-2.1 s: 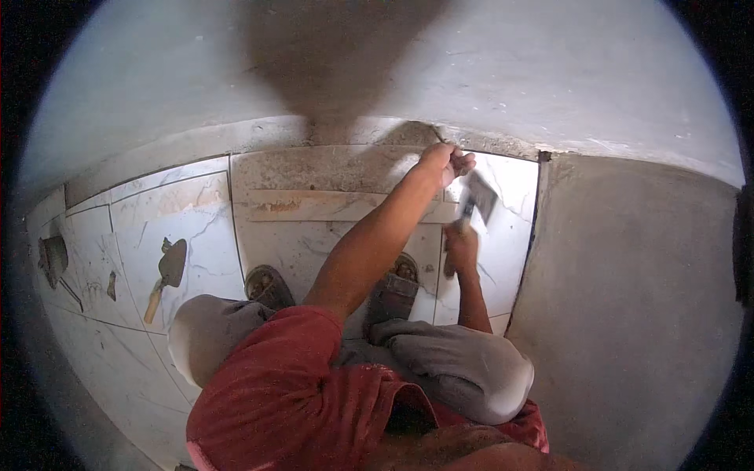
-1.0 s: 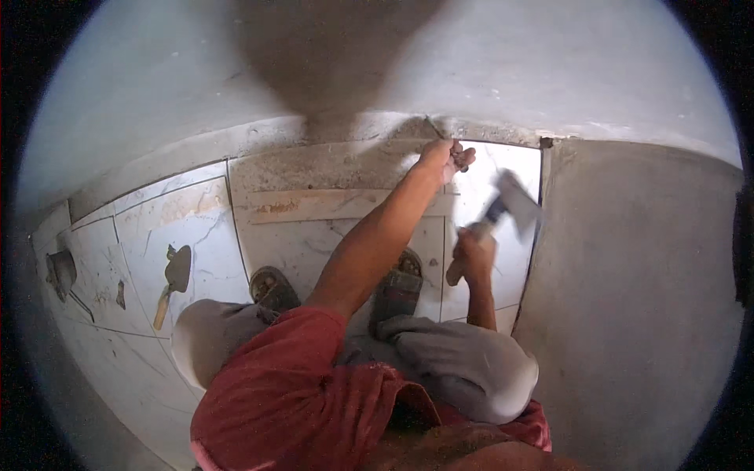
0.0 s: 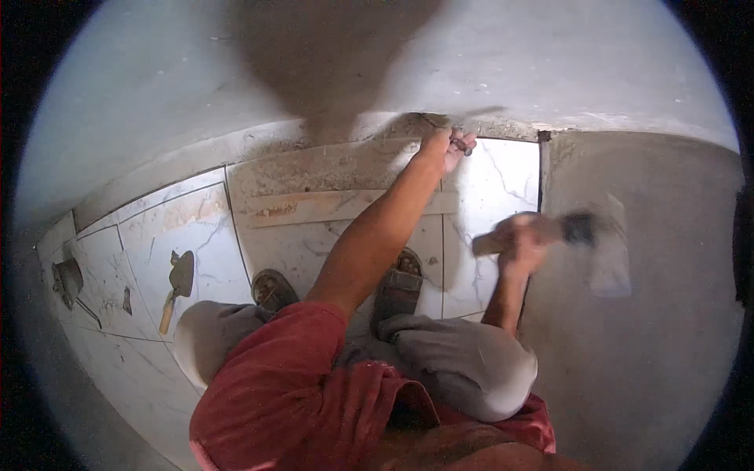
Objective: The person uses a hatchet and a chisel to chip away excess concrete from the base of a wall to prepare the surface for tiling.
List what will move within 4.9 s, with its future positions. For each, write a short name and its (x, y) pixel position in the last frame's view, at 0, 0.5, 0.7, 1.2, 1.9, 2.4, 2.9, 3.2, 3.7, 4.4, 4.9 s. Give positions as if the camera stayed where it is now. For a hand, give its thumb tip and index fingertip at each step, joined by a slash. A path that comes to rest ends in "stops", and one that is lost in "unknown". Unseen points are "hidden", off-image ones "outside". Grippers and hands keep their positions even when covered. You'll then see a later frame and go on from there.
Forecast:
hatchet with taped wooden handle: (568, 230) (596, 263) (469, 190) (473, 189) (493, 215) (485, 212) (459, 192) (577, 295) (580, 303) (466, 201) (472, 224)
thin steel rod chisel: (450, 138) (452, 135) (455, 135) (457, 134) (433, 158) (436, 138) (439, 134) (440, 136) (441, 137) (443, 134) (409, 150)
left hand: (450, 125)/(455, 128) (449, 120)/(455, 124) (451, 121)/(457, 125) (450, 119)/(457, 121) (435, 139)/(442, 143) (434, 124)/(440, 127) (437, 118)/(443, 122) (434, 122)/(440, 123) (435, 121)/(444, 123) (438, 119)/(447, 125) (414, 143)/(419, 147)
right hand: (519, 225)/(515, 222) (548, 233)/(544, 222) (452, 205)/(450, 206) (450, 209)/(447, 215) (463, 231)/(466, 236) (457, 224)/(462, 229) (439, 207)/(445, 214) (519, 224)/(513, 214) (514, 232)/(503, 216) (441, 223)/(446, 231) (451, 244)/(457, 246)

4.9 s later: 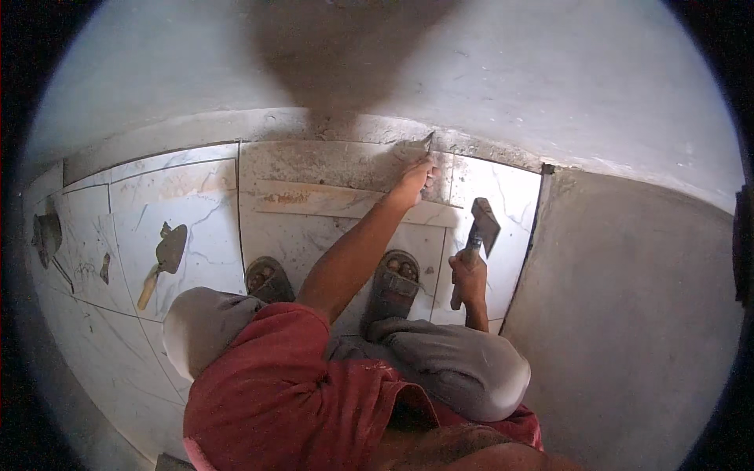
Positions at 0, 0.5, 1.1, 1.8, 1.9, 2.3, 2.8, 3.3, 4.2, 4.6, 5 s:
hatchet with taped wooden handle: (475, 240) (477, 234) (403, 214) (376, 199) (403, 169) (339, 234) (338, 228) (323, 233) (311, 208) (314, 216) (315, 224)
thin steel rod chisel: (425, 161) (419, 153) (400, 139) (411, 142) (417, 143) (407, 144) (407, 145) (411, 144) (404, 141) (407, 141) (412, 142)
left hand: (431, 156)/(435, 160) (422, 146)/(427, 145) (405, 131)/(406, 126) (415, 137)/(414, 131) (421, 133)/(421, 128) (412, 145)/(412, 141) (412, 145)/(411, 141) (411, 147)/(416, 144) (403, 136)/(411, 136) (408, 137)/(414, 140) (415, 139)/(420, 142)
right hand: (453, 257)/(458, 259) (460, 250)/(466, 246) (445, 237)/(445, 205) (424, 198)/(412, 177) (447, 178)/(437, 156) (395, 245)/(376, 213) (399, 244)/(378, 213) (389, 235)/(357, 210) (378, 204)/(354, 180) (372, 213)/(346, 194) (375, 222)/(351, 198)

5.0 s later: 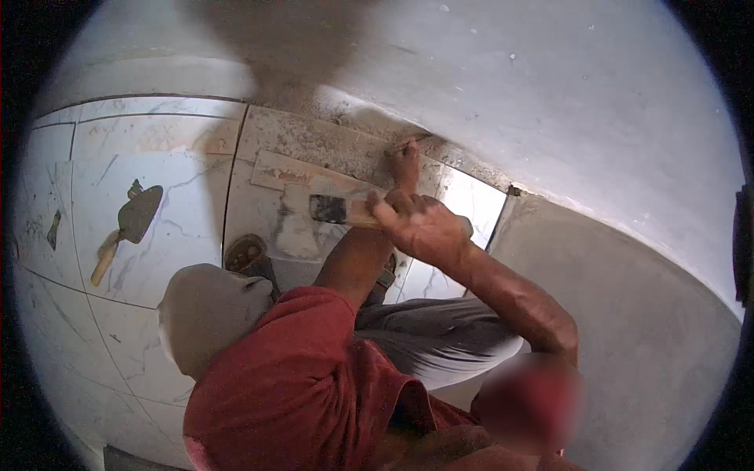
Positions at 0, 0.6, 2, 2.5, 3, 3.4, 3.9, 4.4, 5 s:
hatchet with taped wooden handle: (338, 211) (380, 232) (365, 196) (353, 216) (374, 196) (440, 211) (453, 221) (483, 212) (509, 272)
thin steel rod chisel: (408, 144) (412, 146) (410, 147) (414, 148) (404, 143) (406, 144) (416, 180) (409, 160) (414, 161)
left hand: (412, 142)/(414, 145) (416, 147)/(415, 143) (421, 145)/(421, 147) (416, 142)/(423, 146) (405, 140)/(409, 137) (416, 140)/(415, 137) (414, 197)/(423, 178) (407, 187)/(395, 174) (420, 159)/(419, 163)
right hand: (398, 219)/(384, 194) (430, 234)/(416, 212) (424, 213)/(417, 194) (419, 228)/(413, 209) (421, 218)/(423, 200) (451, 238)/(458, 224) (439, 234)/(433, 236) (469, 225)/(462, 224) (501, 293)/(502, 291)

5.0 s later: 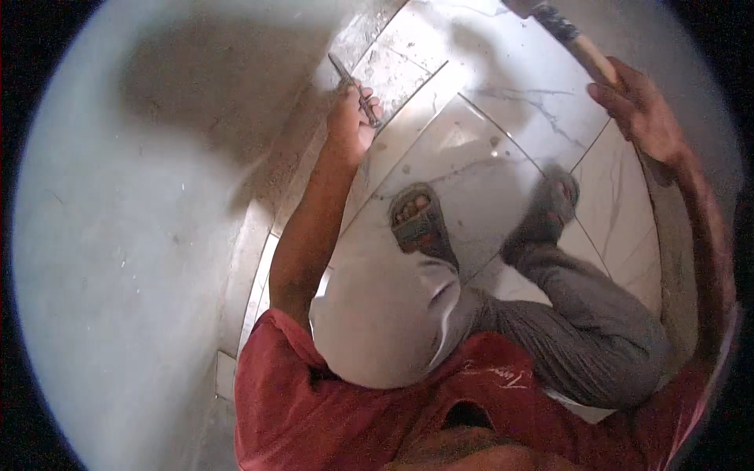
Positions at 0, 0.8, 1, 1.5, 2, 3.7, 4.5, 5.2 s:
hatchet with taped wooden handle: (568, 35) (503, 69) (498, 64) (498, 73) (501, 79) (480, 47) (535, 80) (441, 64)
thin steel rod chisel: (355, 89) (368, 78) (368, 64) (373, 58) (376, 57) (369, 45) (376, 49) (365, 46)
left hand: (353, 83)/(362, 81) (366, 70)/(372, 65) (366, 62)/(374, 58) (363, 52)/(375, 50) (370, 52)/(381, 48) (364, 40)/(370, 37) (369, 45)/(380, 44) (367, 42)/(373, 39)
right hand: (590, 85)/(600, 64) (499, 96)/(493, 104) (491, 93)/(488, 103) (491, 95)/(483, 107) (492, 101)/(485, 114) (461, 74)/(455, 82) (500, 104)/(492, 102) (442, 96)/(440, 97)

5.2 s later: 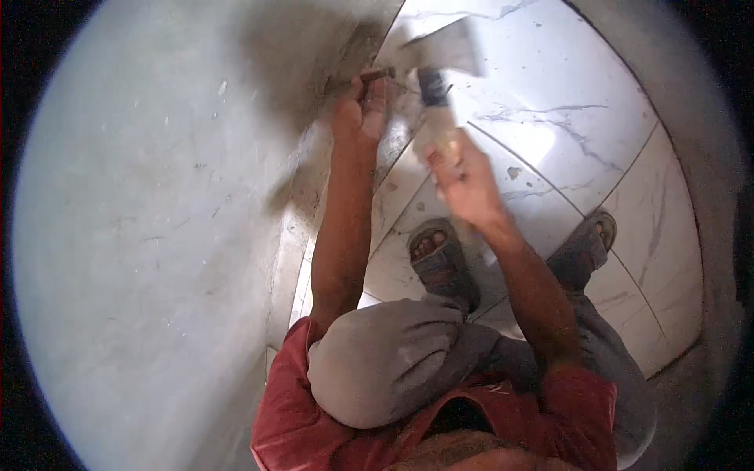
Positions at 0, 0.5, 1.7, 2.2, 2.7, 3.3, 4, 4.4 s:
hatchet with taped wooden handle: (435, 101) (490, 107) (451, 129) (418, 129) (423, 110) (492, 128) (516, 126) (476, 114)
thin steel rod chisel: (360, 79) (372, 90) (363, 85) (354, 85) (350, 97) (363, 101) (355, 87) (372, 112)
left hand: (361, 74)/(368, 70) (365, 88)/(373, 81) (349, 85)/(361, 77) (344, 80)/(355, 71) (341, 90)/(349, 83) (354, 97)/(364, 92) (340, 84)/(353, 74) (364, 106)/(376, 99)
right hand: (436, 142)/(439, 139) (469, 152)/(467, 150) (453, 153)/(449, 151) (416, 166)/(426, 157) (417, 155)/(422, 148) (460, 167)/(464, 154) (456, 166)/(451, 159) (456, 163)/(460, 156)

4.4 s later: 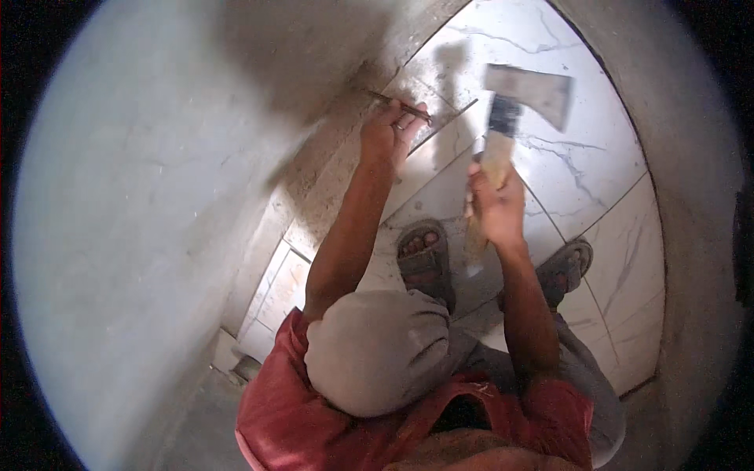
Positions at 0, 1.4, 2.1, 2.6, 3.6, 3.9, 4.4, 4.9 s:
hatchet with taped wooden handle: (501, 130) (413, 97) (410, 110) (394, 71) (377, 94) (369, 103) (394, 126) (386, 101)
thin steel rod chisel: (398, 105) (313, 322) (345, 333) (317, 343) (300, 347) stops
left hand: (393, 97)/(405, 93) (323, 339)/(324, 333) (351, 352)/(353, 347) (327, 358)/(332, 349) (305, 361)/(316, 346) (304, 361)/(313, 344) stops
right hand: (474, 169)/(476, 164) (441, 77)/(420, 66) (424, 85)/(406, 62) (419, 65)/(400, 52) (406, 89)/(391, 68) (400, 90)/(379, 76) (399, 99)/(374, 75) (417, 93)/(397, 64)

